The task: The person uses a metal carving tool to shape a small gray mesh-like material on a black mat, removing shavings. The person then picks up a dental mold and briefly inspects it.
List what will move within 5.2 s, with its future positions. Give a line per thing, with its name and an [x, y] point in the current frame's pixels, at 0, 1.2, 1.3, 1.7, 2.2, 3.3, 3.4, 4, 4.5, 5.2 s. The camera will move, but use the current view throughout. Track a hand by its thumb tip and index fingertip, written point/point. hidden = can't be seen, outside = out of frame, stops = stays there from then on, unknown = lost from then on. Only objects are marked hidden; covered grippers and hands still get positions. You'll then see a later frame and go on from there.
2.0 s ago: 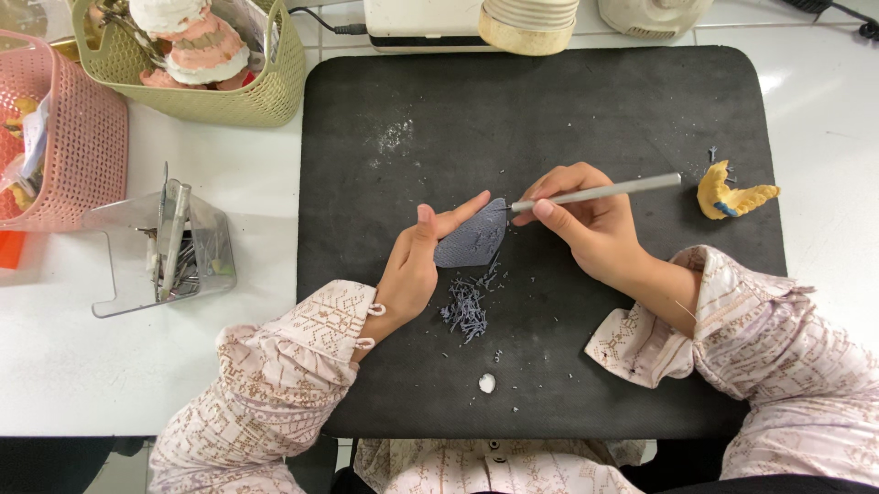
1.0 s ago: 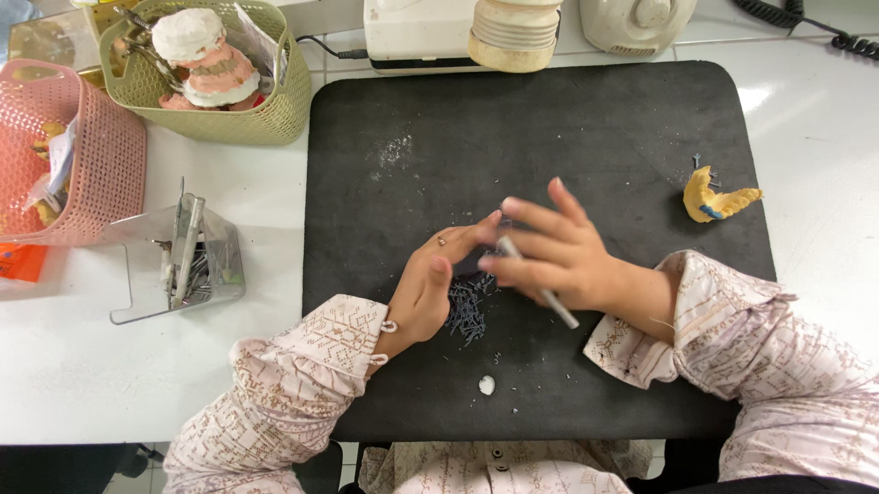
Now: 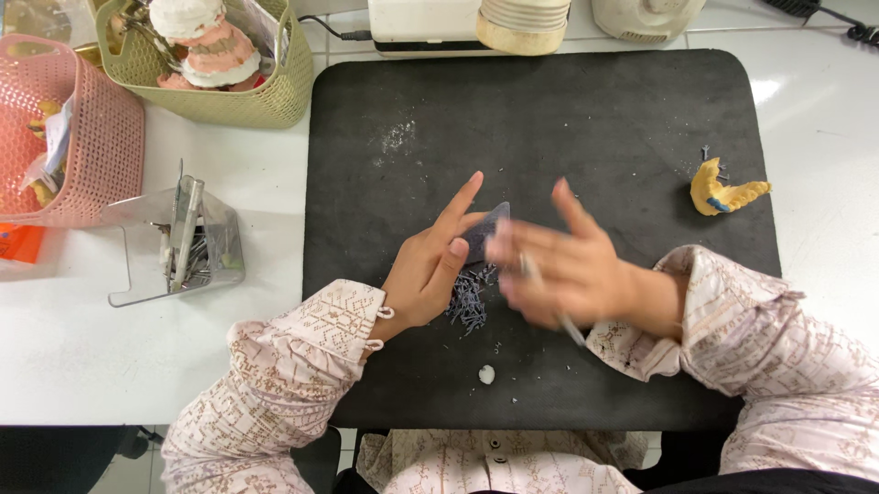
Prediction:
gray perforated mesh plate: [482, 232] [417, 190] [417, 191] [418, 192] [413, 190] [460, 217] [459, 216] [460, 221] [439, 209] [453, 215]
metal craft knife: [549, 296] [497, 303] [516, 277] [526, 470] [523, 297] [572, 244] [569, 242] [568, 261] [543, 279] [577, 237]
pile of gray shavings: [468, 298] [455, 252] [463, 271] [474, 269] [454, 256] [492, 242] stops
left hand: [465, 238]/[472, 177] [398, 188]/[379, 142] [399, 188]/[379, 143] [398, 191]/[380, 146] [394, 189]/[377, 145] [442, 223]/[437, 175] [442, 223]/[437, 175] [445, 224]/[445, 182] [420, 207]/[410, 163] [434, 214]/[432, 174]
right hand: [508, 288]/[505, 282] [489, 315]/[459, 294] [493, 281]/[464, 263] outside/[505, 465] [504, 328]/[498, 289] [512, 238]/[526, 228] [512, 235]/[524, 228] [502, 257]/[508, 245] [489, 268]/[506, 252] [522, 231]/[512, 201]

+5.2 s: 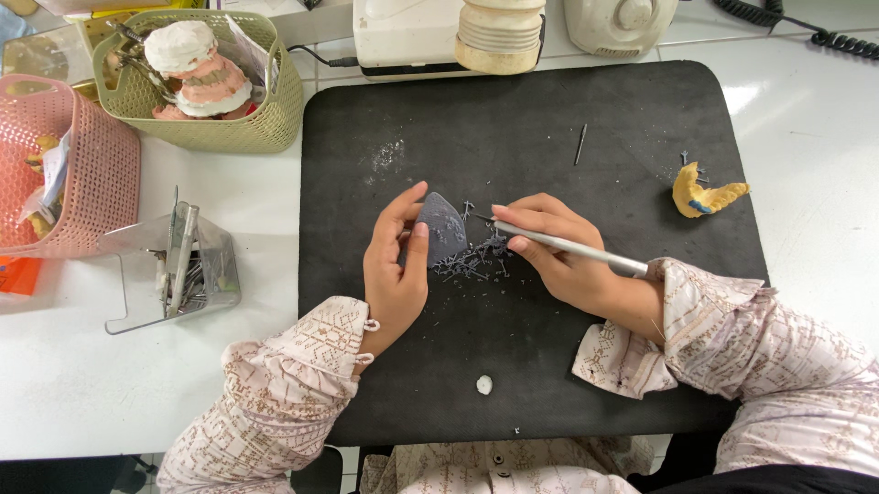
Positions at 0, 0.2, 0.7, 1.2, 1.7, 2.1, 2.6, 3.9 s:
gray perforated mesh plate: [442, 228] [455, 237] [457, 244] [453, 245] [451, 247] [457, 250] [457, 246] [463, 240]
metal craft knife: [563, 244] [568, 234] [562, 224] [561, 227] [558, 231] [559, 232] [559, 230] [564, 226]
left hand: [424, 227]/[421, 189] [433, 235]/[436, 198] [465, 248]/[458, 208] [461, 249]/[460, 229] [467, 256]/[461, 225] [447, 240]/[462, 224] [442, 231]/[459, 234] [458, 237]/[467, 233]
right hand: [510, 240]/[499, 212] [520, 237]/[498, 225] [518, 230]/[499, 226] [514, 234]/[505, 231] [510, 238]/[499, 236] [507, 241]/[497, 242] [509, 239]/[501, 237] [511, 235]/[503, 235]

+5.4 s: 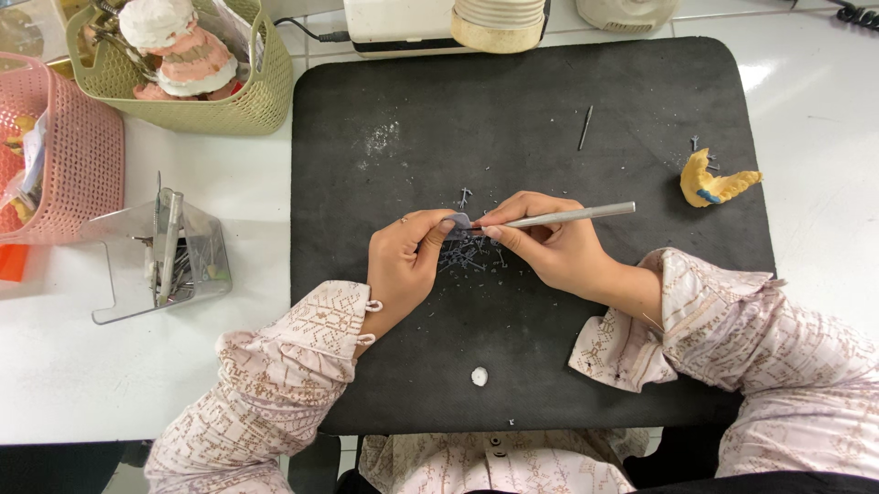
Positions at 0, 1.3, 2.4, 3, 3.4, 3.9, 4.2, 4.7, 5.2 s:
gray perforated mesh plate: [459, 225] [451, 223] [475, 236] [485, 226] [484, 210] [484, 181] [473, 178] [459, 205] [465, 203]
metal craft knife: [555, 218] [565, 194] [542, 246] [555, 221] [577, 212] [580, 202] [577, 202] [564, 219] [543, 217]
left hand: [450, 220]/[458, 215] [436, 218]/[450, 203] [447, 242]/[478, 223] [450, 225]/[450, 218] [420, 219]/[424, 236] [346, 155]/[289, 107] [297, 141]/[260, 94] [437, 231]/[438, 182] [448, 232]/[440, 187]
right hand: [493, 233]/[486, 227] [519, 201]/[507, 206] [493, 232]/[492, 225] [512, 200]/[506, 193] [533, 185]/[529, 179] [537, 179]/[538, 178] [530, 180]/[527, 177] [519, 203]/[511, 199] [497, 212]/[510, 199]

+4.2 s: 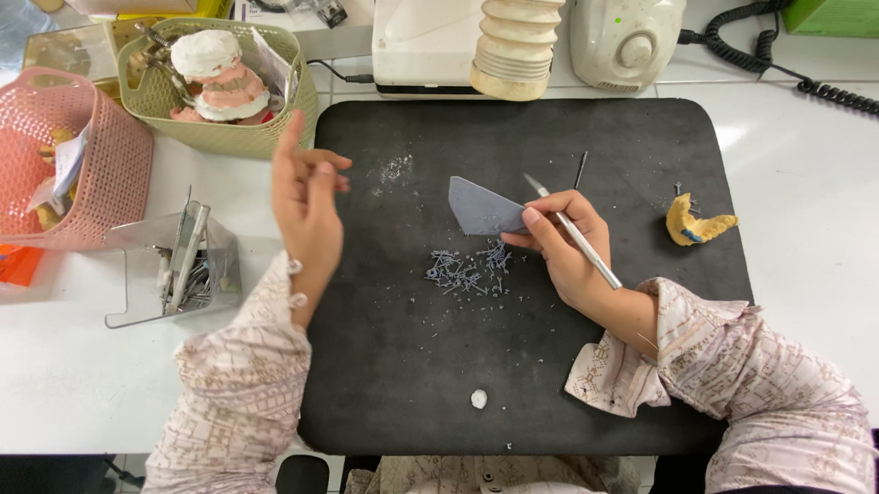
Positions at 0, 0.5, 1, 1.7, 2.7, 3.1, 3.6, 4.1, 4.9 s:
gray perforated mesh plate: [482, 207] [468, 231] [474, 230] [454, 230] [466, 249] [466, 275] [461, 280] [457, 283] [447, 293]
metal craft knife: [577, 235] [564, 249] [545, 247] [544, 267] [542, 275] [552, 282] [585, 293] [580, 288] [556, 335]
left hand: [323, 164]/[296, 120] [447, 253]/[450, 209] [457, 255]/[452, 214] [420, 234]/[439, 213] [463, 275]/[446, 227] [484, 315]/[488, 235] [480, 304]/[482, 258] [480, 309]/[474, 268] [477, 333]/[458, 272]
right hand: [535, 213]/[532, 210] [524, 233]/[516, 229] [503, 240]/[516, 229] [501, 259]/[510, 247] [493, 281]/[510, 256] [499, 307]/[518, 263] [541, 283]/[523, 245] [545, 281]/[533, 259] [513, 322]/[515, 306]

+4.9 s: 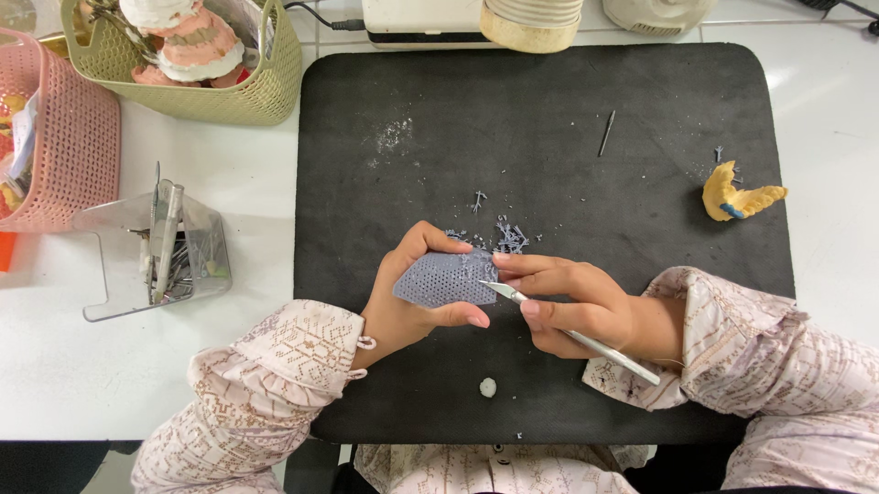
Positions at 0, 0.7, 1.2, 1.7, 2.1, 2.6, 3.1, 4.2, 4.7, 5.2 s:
left hand: [481, 324]/[460, 253] [491, 306]/[455, 259] [492, 294]/[454, 259] [492, 285]/[455, 257] [482, 287]/[448, 250] [472, 311]/[451, 264] [473, 304]/[451, 269] [485, 319]/[454, 261] [473, 310]/[458, 264] [463, 299]/[465, 267]
right hand: [522, 313]/[525, 301] [510, 305]/[519, 296] [509, 291]/[520, 288] [506, 281]/[517, 282] [513, 293]/[524, 289] [511, 310]/[528, 309] [505, 305]/[519, 301] [520, 313]/[538, 308] [515, 312]/[534, 312] [517, 309]/[528, 305]

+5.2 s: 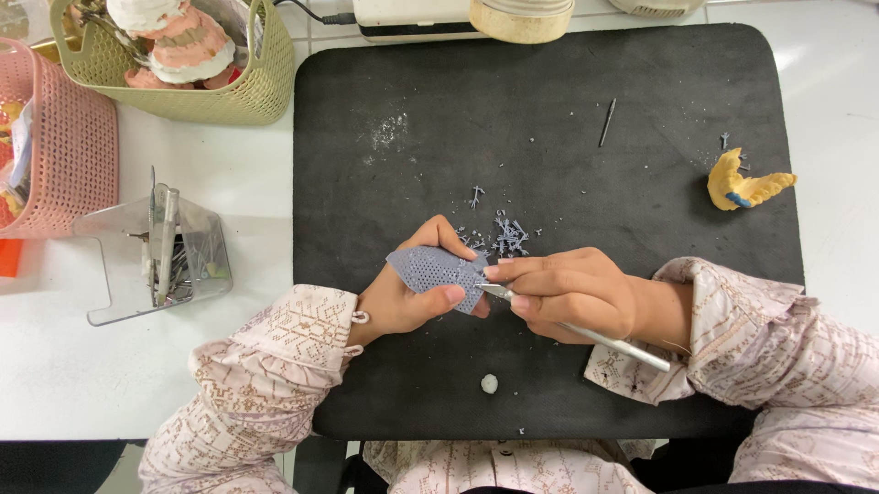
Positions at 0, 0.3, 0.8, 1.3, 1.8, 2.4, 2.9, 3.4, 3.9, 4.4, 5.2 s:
gray perforated mesh plate: [438, 274] [434, 268] [444, 266] [444, 262] [441, 253] [444, 251] [441, 249] [447, 238] [427, 216] [455, 223] [486, 238]
metal craft knife: [575, 327] [587, 307] [577, 323] [552, 326] [534, 314] [547, 306] [555, 309] [566, 292] [601, 233] [579, 253] [540, 242]
left hand: [459, 293]/[462, 260] [453, 284]/[456, 251] [468, 292]/[462, 242] [473, 278]/[457, 238] [468, 260]/[448, 230] [471, 262]/[455, 229] [471, 258]/[454, 221] [470, 254]/[455, 208] [455, 240]/[426, 186] [466, 244]/[456, 184] [472, 241]/[479, 232]
right hand: [513, 302]/[523, 298] [519, 295]/[529, 290] [513, 300]/[526, 292] [497, 284]/[510, 279] [490, 273]/[502, 271] [503, 270]/[499, 258] [498, 276]/[512, 270] [507, 267]/[515, 258] [539, 216]/[539, 217] [526, 234]/[518, 211] [497, 244]/[509, 226]

